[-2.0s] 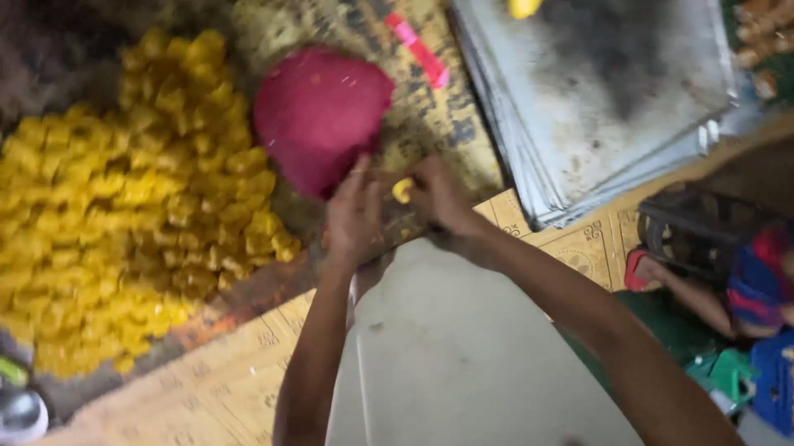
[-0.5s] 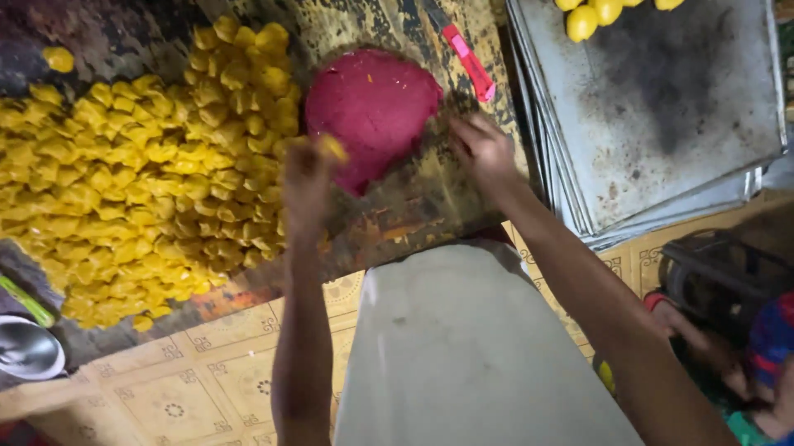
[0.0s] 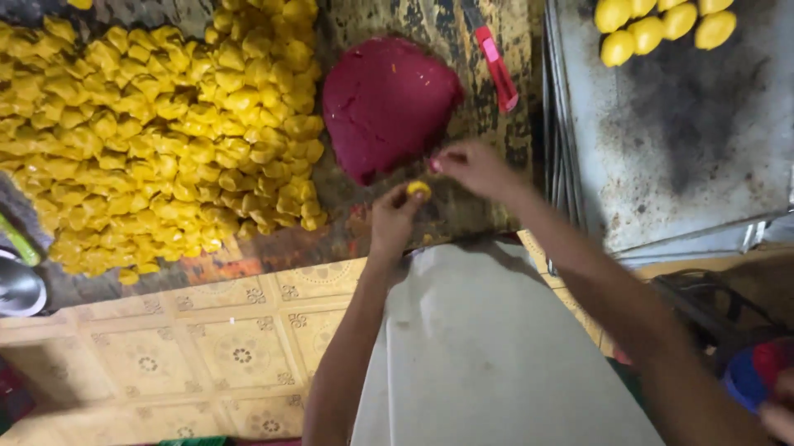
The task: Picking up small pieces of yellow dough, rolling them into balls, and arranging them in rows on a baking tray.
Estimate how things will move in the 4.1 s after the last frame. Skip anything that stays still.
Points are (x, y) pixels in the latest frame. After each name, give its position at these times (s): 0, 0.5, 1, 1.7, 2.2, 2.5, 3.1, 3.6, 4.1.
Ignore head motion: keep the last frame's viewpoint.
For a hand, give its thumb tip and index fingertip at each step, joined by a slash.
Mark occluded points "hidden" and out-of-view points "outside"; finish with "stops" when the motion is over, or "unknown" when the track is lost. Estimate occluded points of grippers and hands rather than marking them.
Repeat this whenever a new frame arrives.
yellow dough ball: (418, 190) (460, 177) (454, 185) (468, 180) (637, 110) (752, 18) (734, 11) (714, 4) (714, 4)
yellow dough ball: hidden hidden hidden hidden hidden hidden outside (407, 224) (431, 169)
pinch of magenta filling: (435, 165) (461, 180) hidden hidden hidden hidden hidden hidden hidden
left hand: (423, 195)/(418, 186) (467, 194)/(457, 172) (457, 202)/(456, 180) (475, 218)/(469, 178) (470, 182)/(475, 163) (443, 182)/(444, 165) (341, 11)/(332, 7) (402, 235)/(395, 227) (432, 175)/(429, 170)
right hand: (443, 169)/(438, 168) (461, 185)/(462, 171) (463, 188)/(460, 180) (474, 190)/(472, 183) (629, 123)/(637, 110) (784, 19)/(783, 18) (536, 158)/(532, 156) (440, 112)/(437, 93) (447, 192)/(442, 187)

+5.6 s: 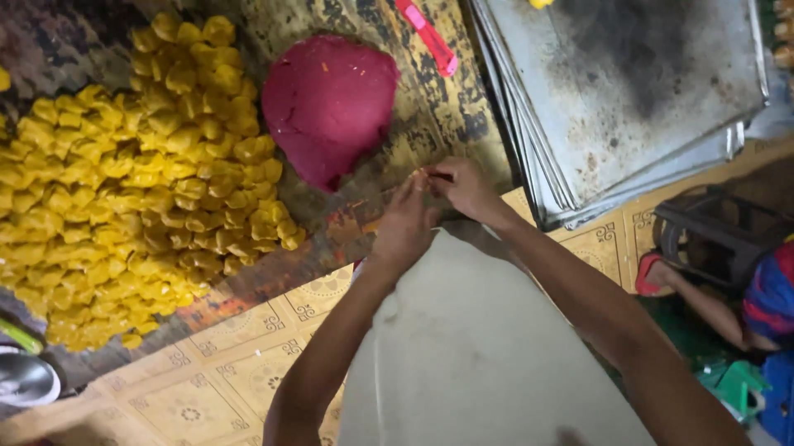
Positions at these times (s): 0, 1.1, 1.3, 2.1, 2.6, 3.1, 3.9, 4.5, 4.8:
yellow dough ball: (421, 175) outside outside stops
yellow dough ball: hidden hidden (227, 37) (348, 221) (376, 171) (394, 173) (400, 190) (467, 109) (517, 62)
left hand: (435, 208)/(421, 173) (351, 145)/(350, 128) (257, 57)/(233, 36) (340, 233)/(332, 225) (361, 176)/(358, 171) (384, 194)/(376, 174) (400, 220)/(395, 184) (408, 173)/(410, 151) (480, 150)/(483, 130)
right hand: (429, 185)/(428, 184) outside (604, 65)/(603, 44) (360, 131)/(361, 126) (400, 191)/(382, 184) (382, 182)/(381, 158) (400, 194)/(397, 191) (491, 111)/(493, 102) unknown

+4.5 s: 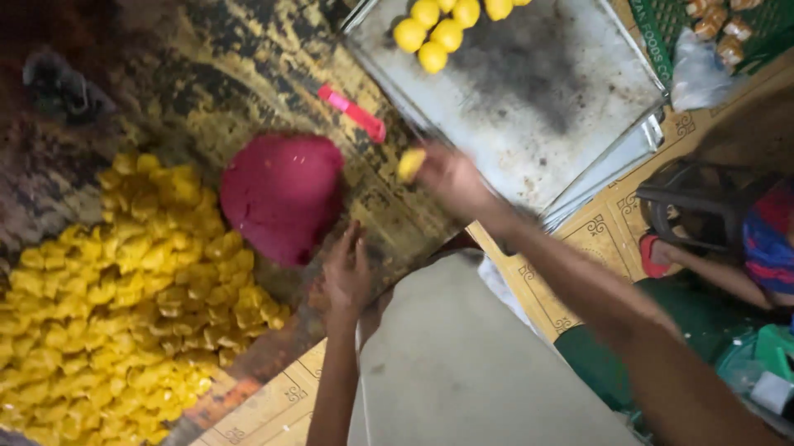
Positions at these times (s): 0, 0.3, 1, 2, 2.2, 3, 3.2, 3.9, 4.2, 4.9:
stack of metal baking trays: (509, 74) (509, 74) (509, 74) (532, 88) (529, 74) (535, 81) (531, 84) (516, 70) (487, 92) (489, 88)
yellow dough ball: (411, 164) (443, 110) outside stops
left hand: (361, 244)/(357, 224) (421, 208)/(419, 189) (560, 27)/outside outside outside (501, 143)/(463, 125) (487, 132)/(443, 131) (458, 158)/(412, 143) (410, 187)/(368, 169) (127, 206)/(107, 196)

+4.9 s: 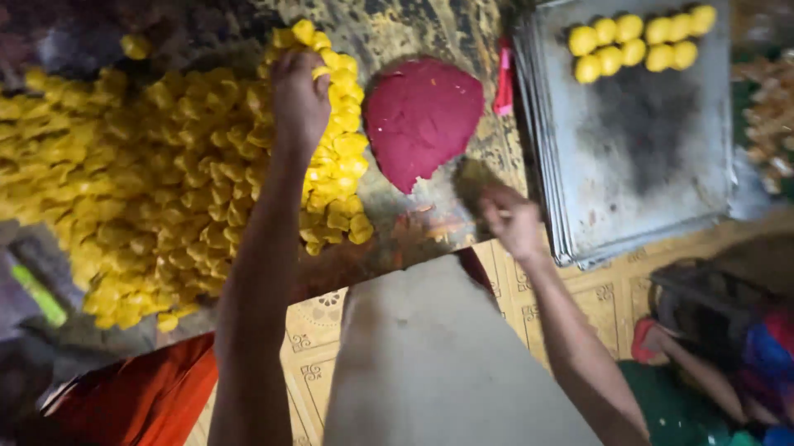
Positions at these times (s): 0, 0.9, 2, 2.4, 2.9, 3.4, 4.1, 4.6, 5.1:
yellow dough ball: (319, 72) (423, 224) (446, 213) (452, 217) (488, 208) (660, 156) (680, 108) (695, 70) (695, 70)
left hand: (326, 86)/(322, 69) (423, 231)/(416, 221) (447, 219)/(444, 206) (445, 225)/(446, 217) (482, 250)/(481, 214) (482, 214)/(489, 197) (314, 153)/(313, 141) (405, 223)/(396, 213) (403, 224)/(396, 215)
right hand: (490, 203)/(484, 193) (454, 198)/(458, 199) (451, 229)/(447, 211) (463, 243)/(451, 223) (481, 220)/(477, 213) (618, 167)/(629, 154) (657, 141)/(652, 122) (448, 167)/(450, 152) (414, 213)/(412, 212)

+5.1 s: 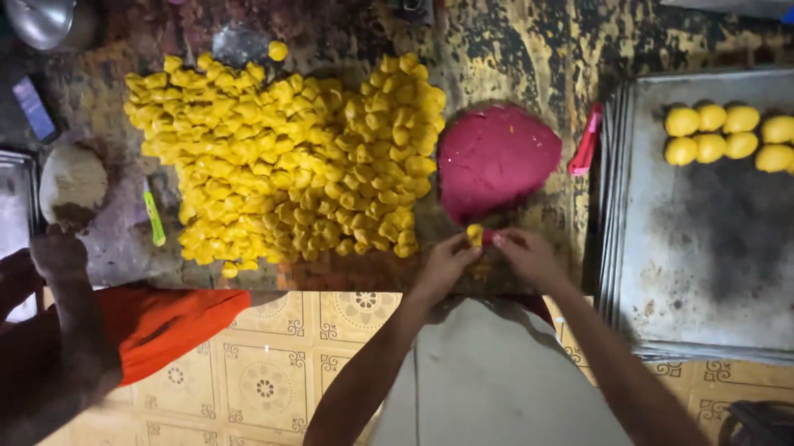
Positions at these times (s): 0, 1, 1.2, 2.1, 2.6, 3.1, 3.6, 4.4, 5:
yellow dough ball: (475, 234) (503, 248) (507, 249) (539, 257) (700, 212) stops
yellow dough ball: hidden hidden hidden hidden hidden (519, 265) (504, 227) (531, 246) (534, 253)
left hand: (484, 247)/(477, 237) (514, 258)/(518, 243) (508, 254)/(509, 247) (420, 178)/(420, 160) (416, 168)/(414, 159) (519, 275)/(514, 256) (509, 244)/(505, 233) (530, 253)/(533, 242) (529, 257)/(534, 245)
right hand: (497, 239)/(494, 238) (525, 255)/(522, 245) (529, 272)/(511, 247) (573, 260)/(576, 252) (717, 228)/(747, 213) (558, 209)/(561, 200) (520, 239)/(516, 230) (536, 256)/(534, 242) (537, 257)/(535, 255)

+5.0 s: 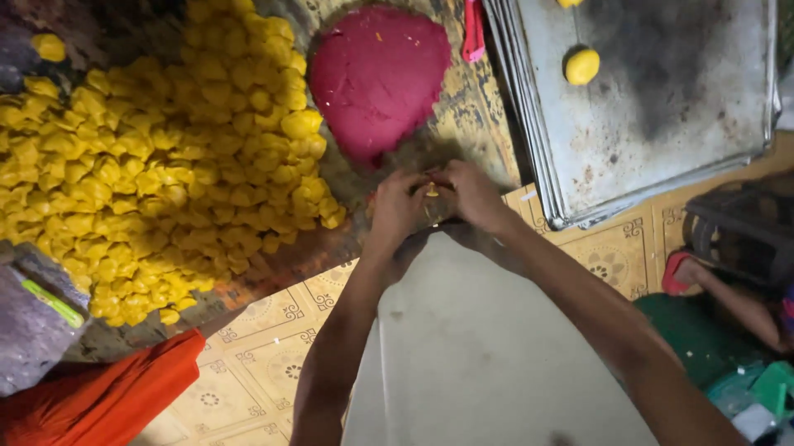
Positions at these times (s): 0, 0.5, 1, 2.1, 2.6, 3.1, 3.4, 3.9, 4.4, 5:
yellow dough ball: (431, 190) (442, 181) (569, 116) (599, 87) stops
yellow dough ball: hidden hidden (401, 176) (403, 180) (445, 168) (441, 172) (441, 180) (451, 165) (590, 122) (651, 36)
yellow dough ball: hidden hidden hidden (345, 213) (345, 213) (345, 213) (345, 213) (345, 213) (384, 200) (431, 194)
pinch of magenta filling: hidden hidden hidden (422, 154) (446, 172) hidden hidden hidden hidden hidden
left hand: (428, 194)/(429, 180) (393, 218)/(392, 189) (401, 189)/(393, 179) (402, 185)/(398, 177) (447, 179)/(439, 164) (440, 179)/(437, 162) (439, 183)/(440, 172) (457, 205)/(453, 171) (400, 207)/(394, 203) (438, 206)/(437, 188)
right hand: (435, 191)/(434, 190) (441, 189)/(443, 176) (614, 122)/(630, 99) (426, 155)/(428, 154) (454, 178)/(448, 162) (451, 183)/(443, 172) (450, 192)/(448, 186) (454, 178)/(454, 168) (583, 134)/(590, 117) (554, 105)/(547, 99)

